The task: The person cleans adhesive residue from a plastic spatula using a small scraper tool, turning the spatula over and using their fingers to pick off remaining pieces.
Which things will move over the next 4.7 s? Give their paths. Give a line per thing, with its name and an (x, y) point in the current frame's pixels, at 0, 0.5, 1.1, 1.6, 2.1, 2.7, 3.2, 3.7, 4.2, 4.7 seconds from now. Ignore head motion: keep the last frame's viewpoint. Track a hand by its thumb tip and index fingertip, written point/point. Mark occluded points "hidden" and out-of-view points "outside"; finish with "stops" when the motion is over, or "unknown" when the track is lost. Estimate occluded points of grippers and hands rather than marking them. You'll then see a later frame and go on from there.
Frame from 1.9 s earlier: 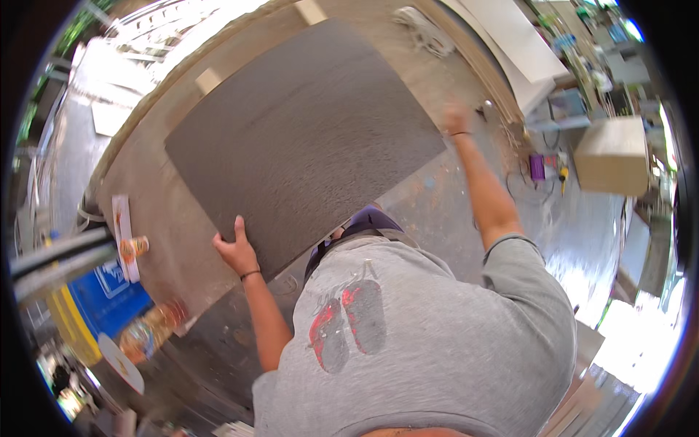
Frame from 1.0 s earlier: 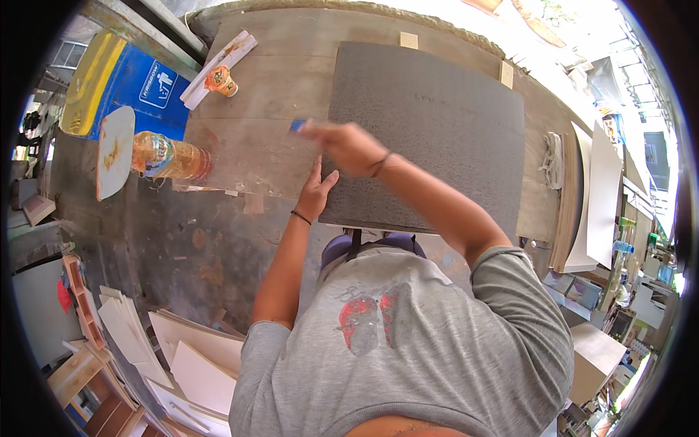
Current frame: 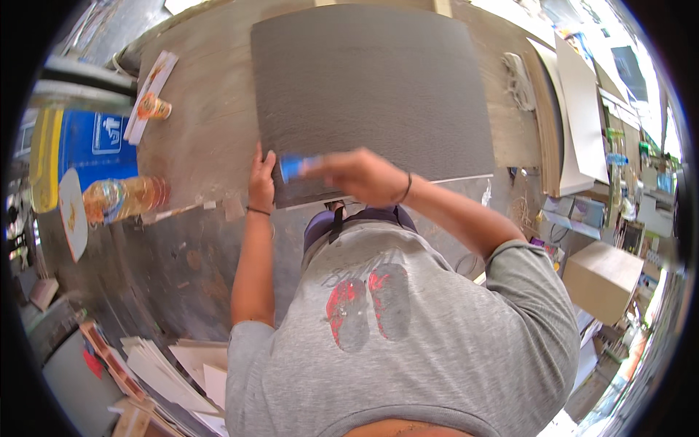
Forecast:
blue and red sanding block: (298, 167) (496, 88) (510, 89) stops
plastic bottle of amber glue: (126, 198) (126, 198) (126, 198) (126, 198) (126, 198) (119, 206) (168, 212) (244, 178) (298, 128) (375, 73)
white glue-stained plastic spatula: (73, 213) (73, 213) (73, 213) (73, 213) (73, 213) (68, 230) (139, 196) (449, 101) (546, 106) (557, 122)
left hand: (268, 155)/(263, 146) (296, 200)/(252, 161) (291, 209)/(257, 182) (294, 211)/(253, 184) (302, 202)/(253, 178) (140, 177)/(110, 220) (203, 166)/(166, 157) (262, 181)/(223, 140) (262, 156)/(218, 83) (299, 124)/(291, 34)
right hand: (336, 185)/(307, 171) (495, 85)/(515, 72) (478, 180)/(484, 143) (469, 156)/(481, 136) (467, 146)/(482, 139) (479, 117)/(478, 115) (265, 119)/(251, 144) (433, 80)/(405, 81) (535, 124)/(537, 107) (535, 140)/(539, 124)

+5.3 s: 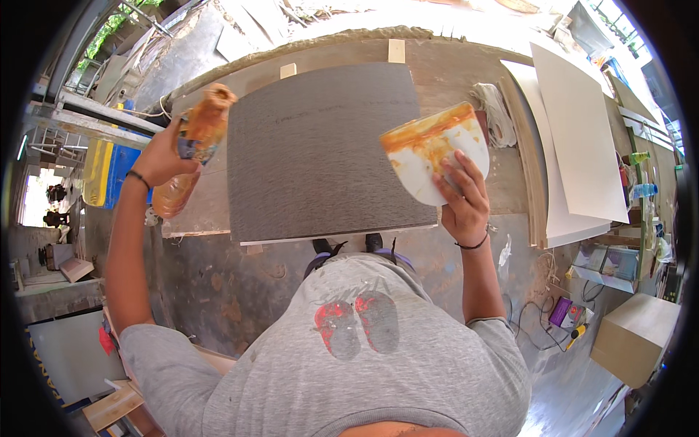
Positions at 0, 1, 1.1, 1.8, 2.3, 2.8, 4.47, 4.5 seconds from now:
plastic bottle of amber glue: (194, 147) (166, 203) (166, 203) (166, 203) (166, 203) (166, 203) hidden hidden
white glue-stained plastic spatula: (435, 151) (317, 160) (306, 162) (248, 228) (213, 284) (329, 363) (529, 273) (522, 278)
left hand: (195, 164)/(184, 116) (192, 192)/(175, 194) (255, 185)/(256, 170) (291, 212)/(302, 201) (221, 279)/(226, 262) (308, 301)/(319, 282) (487, 275)/(476, 268) (482, 281)/(469, 273)
right hand: (450, 190)/(437, 177) (384, 193)/(361, 186) (375, 193)/(352, 185) (332, 224)/(317, 217) (283, 272)/(278, 261) (374, 356)/(381, 353) (545, 293)/(543, 292) (545, 286)/(542, 285)

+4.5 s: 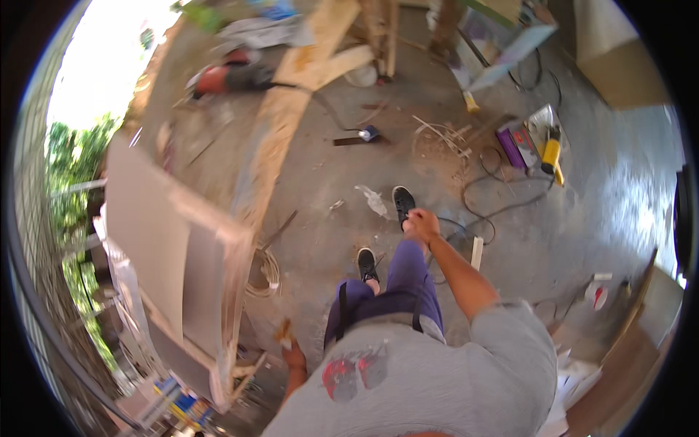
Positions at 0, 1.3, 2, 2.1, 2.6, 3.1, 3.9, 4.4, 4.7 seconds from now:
white glue-stained plastic spatula: (285, 333) (309, 296) (379, 217) (381, 225) (398, 239) (395, 235) (352, 185) (347, 262) (354, 303)
small dark scraper strip: (348, 141) (424, 153) (388, 284) (389, 305) (386, 334) (377, 319) (412, 365) (420, 341) (404, 342)
left hand: (294, 336)/(288, 333) (315, 298)/(307, 302) (368, 235)/(375, 226) (362, 242)/(374, 232) (378, 257)/(389, 242) (364, 248)/(380, 239) (341, 201)/(352, 192) (337, 285)/(341, 266) (342, 320)/(346, 299)
right hand: (410, 213)/(409, 212) (438, 169)/(440, 170) (372, 272)/(372, 268) (375, 287)/(374, 281) (394, 304)/(386, 295) (385, 303)/(379, 295) (419, 330)/(401, 314) (433, 294)/(434, 285) (419, 292)/(422, 283)

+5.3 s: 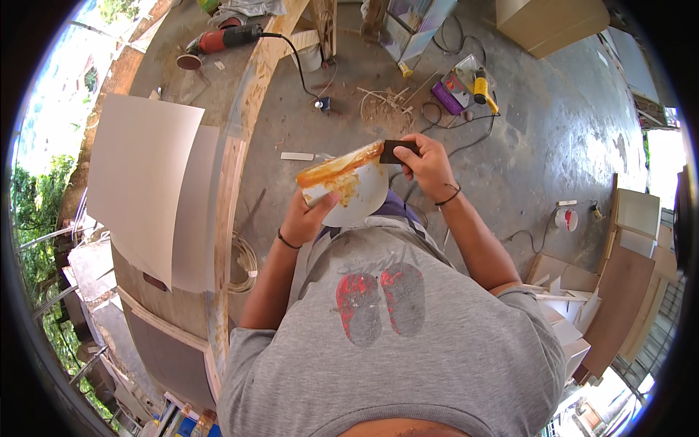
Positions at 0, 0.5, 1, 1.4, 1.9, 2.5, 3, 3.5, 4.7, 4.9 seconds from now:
white glue-stained plastic spatula: (347, 184) (350, 200) (351, 200) (355, 202) (359, 203) (364, 216) (369, 214) (340, 185) (341, 176) (346, 177)
small dark scraper strip: (399, 152) (390, 169) (379, 173) (371, 175) (369, 176) (359, 186) (341, 186) (409, 127) (369, 128) (374, 127)
left hand: (336, 194)/(341, 177) (341, 208)/(348, 193) (345, 207)/(353, 195) (349, 208)/(356, 197) (354, 209)/(360, 201) (360, 209)/(368, 206) (362, 207)/(366, 209) (341, 193)/(342, 183) (343, 200)/(341, 184) (349, 201)/(347, 186)
right hand: (397, 150)/(396, 148) (386, 168)/(386, 168) (377, 172)/(375, 171) (369, 175)/(368, 175) (367, 176)/(366, 177) (358, 185)/(357, 185) (346, 186)/(346, 186) (415, 126)/(415, 118) (372, 140)/(372, 135) (377, 139)/(377, 135)

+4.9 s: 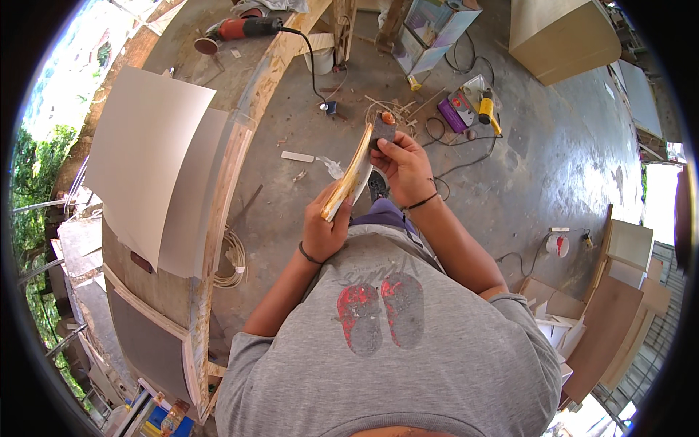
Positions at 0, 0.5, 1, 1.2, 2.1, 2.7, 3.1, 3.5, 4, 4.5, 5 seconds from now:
white glue-stained plastic spatula: (349, 175) (353, 185) (342, 192) (298, 195) (332, 206) (333, 219) (325, 228) (328, 217) (336, 206) (329, 177) (338, 186)
small dark scraper strip: (382, 130) (403, 132) (406, 140) (362, 149) (342, 158) (342, 163) (335, 173) (340, 174) (360, 166) (365, 142) (351, 151)
left hand: (349, 199)/(349, 184) (350, 202)/(349, 191) (319, 190)/(327, 164) (302, 175)/(318, 178) (318, 161)/(330, 189) (327, 176)/(337, 198) (339, 190)/(341, 204) (328, 179)/(341, 188) (334, 181)/(359, 181) (327, 191)/(329, 181) (341, 194)/(343, 187)
right hand: (384, 141)/(384, 137) (397, 146)/(399, 138) (410, 151)/(405, 143) (366, 159)/(362, 152) (345, 166)/(342, 167) (345, 171)/(339, 168) (341, 184)/(334, 180) (342, 185)/(337, 176) (362, 179)/(358, 179) (370, 147)/(369, 140) (355, 157)/(353, 155)

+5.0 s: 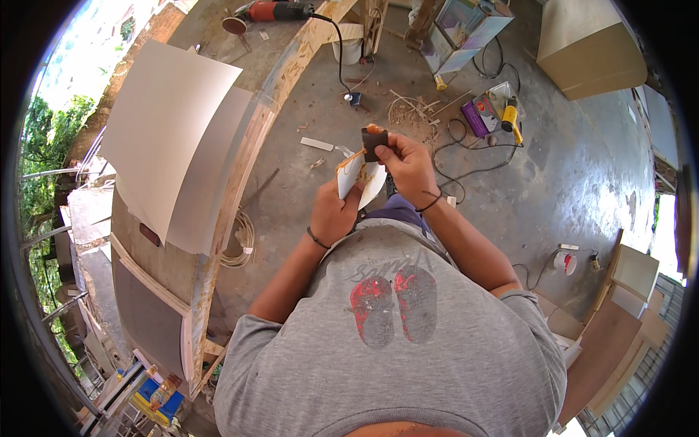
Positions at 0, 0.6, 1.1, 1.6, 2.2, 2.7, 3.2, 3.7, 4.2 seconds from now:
white glue-stained plastic spatula: (358, 177) (348, 174) (351, 176) (350, 165) (364, 166) (357, 171) (353, 147) (360, 127) (406, 112)
small dark scraper strip: (375, 143) (356, 150) (349, 155) (411, 111) (402, 123) (387, 136) (454, 113) (433, 112) (424, 98)
left hand: (360, 185)/(363, 178) (355, 180)/(357, 170) (355, 187)/(357, 172) (348, 170)/(348, 160) (353, 184)/(366, 165) (356, 182)/(368, 161) (337, 172)/(354, 148) (353, 151)/(361, 131) (408, 122)/(407, 110)
right hand: (378, 149)/(375, 147) (359, 155)/(355, 152) (352, 159)/(350, 157) (410, 122)/(410, 118) (404, 130)/(401, 128) (389, 141)/(386, 138) (458, 124)/(459, 111) (438, 125)/(443, 115) (430, 107)/(430, 97)

